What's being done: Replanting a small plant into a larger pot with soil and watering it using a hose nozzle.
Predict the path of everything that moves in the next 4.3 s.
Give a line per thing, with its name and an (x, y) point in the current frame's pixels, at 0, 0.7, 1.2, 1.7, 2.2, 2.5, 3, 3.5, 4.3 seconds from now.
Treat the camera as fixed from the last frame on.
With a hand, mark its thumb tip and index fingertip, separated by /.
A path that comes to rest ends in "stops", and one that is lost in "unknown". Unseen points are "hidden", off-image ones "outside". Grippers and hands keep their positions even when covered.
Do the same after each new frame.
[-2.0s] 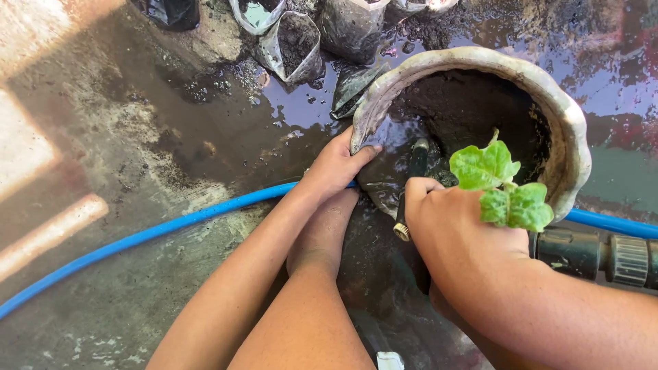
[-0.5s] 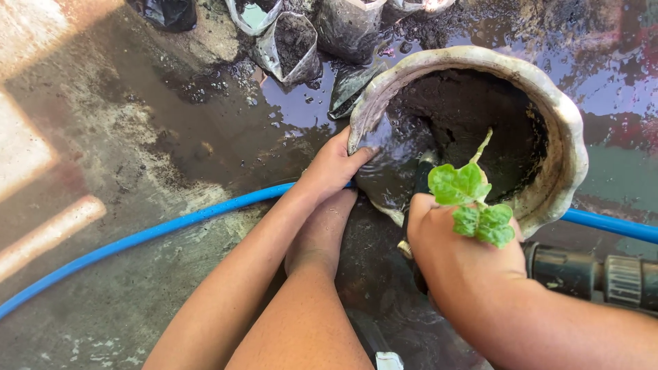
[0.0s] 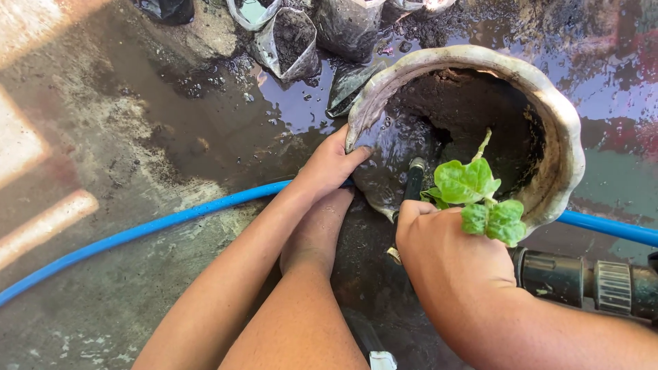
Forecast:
black spray nozzle on blue hose: (410, 197) (416, 187) (414, 183) (414, 178) (422, 172) (416, 176) (418, 165) (414, 178) (411, 168)
right hand: (444, 243)/(441, 217) (449, 242)/(445, 207) (437, 231)/(437, 199) (442, 233)/(444, 200) (438, 229)/(445, 197) (434, 237)/(440, 198) (434, 233)/(437, 195) (433, 239)/(434, 198) (427, 225)/(432, 196)

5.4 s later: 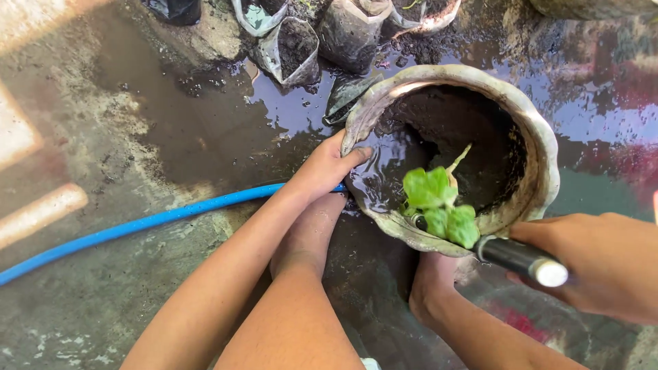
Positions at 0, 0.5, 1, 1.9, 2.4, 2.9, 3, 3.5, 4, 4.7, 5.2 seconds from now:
white scalloped flower pot with soil and seedling: (450, 159) (450, 159) (449, 159) (453, 168) (452, 179) (458, 183) (456, 181) (456, 183) (456, 186) (514, 166) (535, 148)
black spray nozzle on blue hose: (499, 251) (534, 265) (528, 271) (544, 126) (515, 122) (519, 151) (520, 156) (515, 174) (511, 180) (622, 121) (561, 160)
left hand: (370, 152)/(374, 134) (370, 152)/(375, 134) (371, 152)/(374, 135) (373, 158)/(379, 148) (374, 167)/(380, 161) (383, 172)/(386, 162) (383, 173)/(386, 164) (382, 175)/(385, 171) (385, 178)/(384, 175) (417, 166)/(412, 171) (442, 149)/(439, 159)
right hand: (519, 279)/(515, 261) (564, 295)/(540, 260) (570, 280)/(551, 248) (454, 256)/(434, 237) (439, 243)/(424, 238) (433, 239)/(426, 237) (427, 243)/(425, 237) (423, 232)/(424, 223) (424, 231)/(428, 223) (435, 223)/(431, 210) (432, 232)/(433, 212)

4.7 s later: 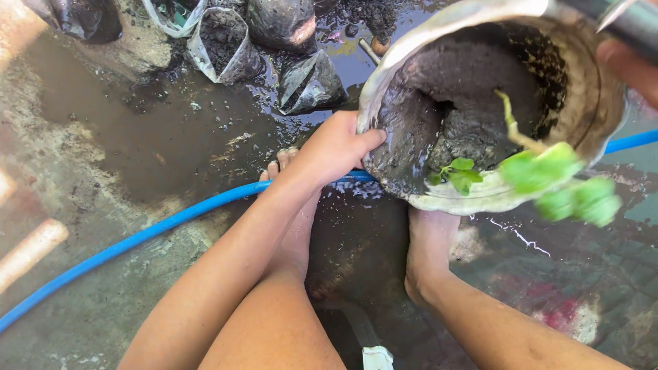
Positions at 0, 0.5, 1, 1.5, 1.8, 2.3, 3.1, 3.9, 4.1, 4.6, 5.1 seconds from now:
white scalloped flower pot with soil and seedling: (491, 106) (504, 80) (498, 79) (494, 87) (479, 109) (472, 114) (470, 117) (472, 117) (468, 115) stops
black spray nozzle on blue hose: (612, 14) (548, 84) (501, 135) (503, 138) (483, 140) (483, 143) (487, 142) (471, 175) (466, 170) (459, 186) (438, 200)
left hand: (385, 134)/(384, 141) (399, 110)/(404, 121) (392, 111)/(399, 122) (382, 131)/(381, 144) (372, 144)/(374, 150) (367, 141)/(373, 146) (367, 145)/(371, 151) (367, 145)/(369, 151) (365, 145)/(371, 147) (364, 145)/(367, 150) (363, 146)/(369, 143)
right hand: (421, 190)/(419, 177) (421, 200)/(418, 178) (420, 197)/(417, 175) (496, 166)/(542, 175) (481, 171)/(519, 149) (480, 166)/(495, 134) (482, 166)/(494, 131) (478, 195)/(485, 158) (473, 197)/(481, 161) (465, 207)/(470, 170) (443, 232)/(446, 184)

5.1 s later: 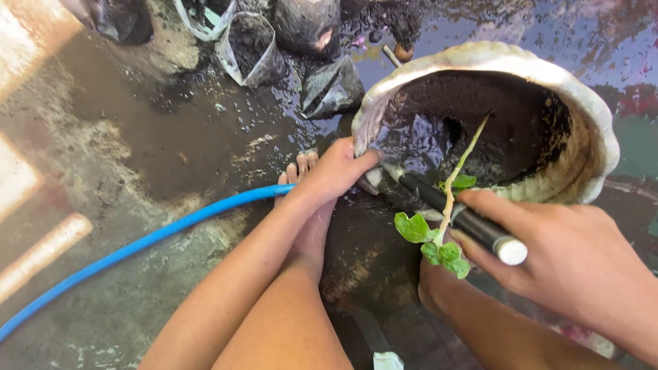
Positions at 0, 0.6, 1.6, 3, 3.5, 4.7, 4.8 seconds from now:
black spray nozzle on blue hose: (455, 212) (481, 166) (473, 173) (441, 213) (427, 221) (450, 187) (451, 182)
right hand: (459, 244)/(463, 195) (479, 193)/(493, 164) (480, 204)/(477, 154) (474, 254)/(437, 191) (437, 288)/(429, 205) (481, 224)/(457, 169) (482, 220)/(459, 167)

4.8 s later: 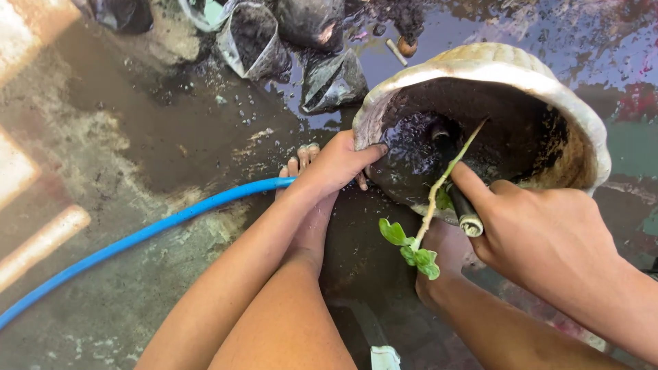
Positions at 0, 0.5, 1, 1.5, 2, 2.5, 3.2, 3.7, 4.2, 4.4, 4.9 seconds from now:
black spray nozzle on blue hose: (456, 188) (457, 183) (456, 190) (460, 186) (462, 183) (459, 189) (445, 192) (435, 183) (442, 189) (446, 189) (449, 188)
right hand: (485, 226)/(465, 173) (486, 217)/(463, 167) (490, 232)/(465, 170) (495, 228)/(472, 164) (494, 223)/(473, 166) (492, 227)/(470, 172) (469, 225)/(446, 169) (465, 222)/(434, 172) (470, 244)/(448, 182) (477, 241)/(453, 182) (480, 236)/(457, 178)

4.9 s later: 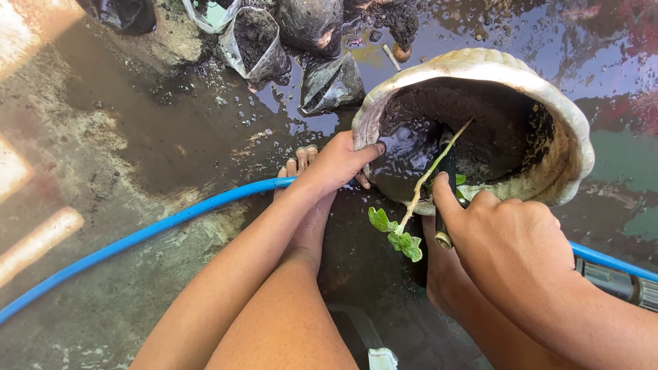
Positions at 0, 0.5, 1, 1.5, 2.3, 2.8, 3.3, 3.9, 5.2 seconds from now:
white scalloped flower pot with soil and seedling: (473, 132) (473, 130) (472, 129) (519, 128) (530, 102) (546, 111) stops
black spray nozzle on blue hose: (444, 185) (441, 184) (432, 197) (486, 205) (656, 254) (616, 247) (622, 255) (618, 253) (498, 247)
left hand: (382, 147)/(384, 150) (382, 146)/(385, 149) (382, 144)/(385, 146) (415, 130)/(421, 129) (441, 133)/(439, 148) (379, 176)/(386, 161) (332, 174)/(355, 165) (330, 163)/(350, 155) (338, 152)/(357, 148)
right hand: (475, 230)/(452, 176) (471, 226)/(447, 172) (467, 240)/(438, 180) (532, 258)/(492, 196) (641, 296)/(636, 214) (621, 263)/(611, 232) (624, 261)/(609, 243) (612, 266)/(598, 241) (418, 211)/(428, 206)

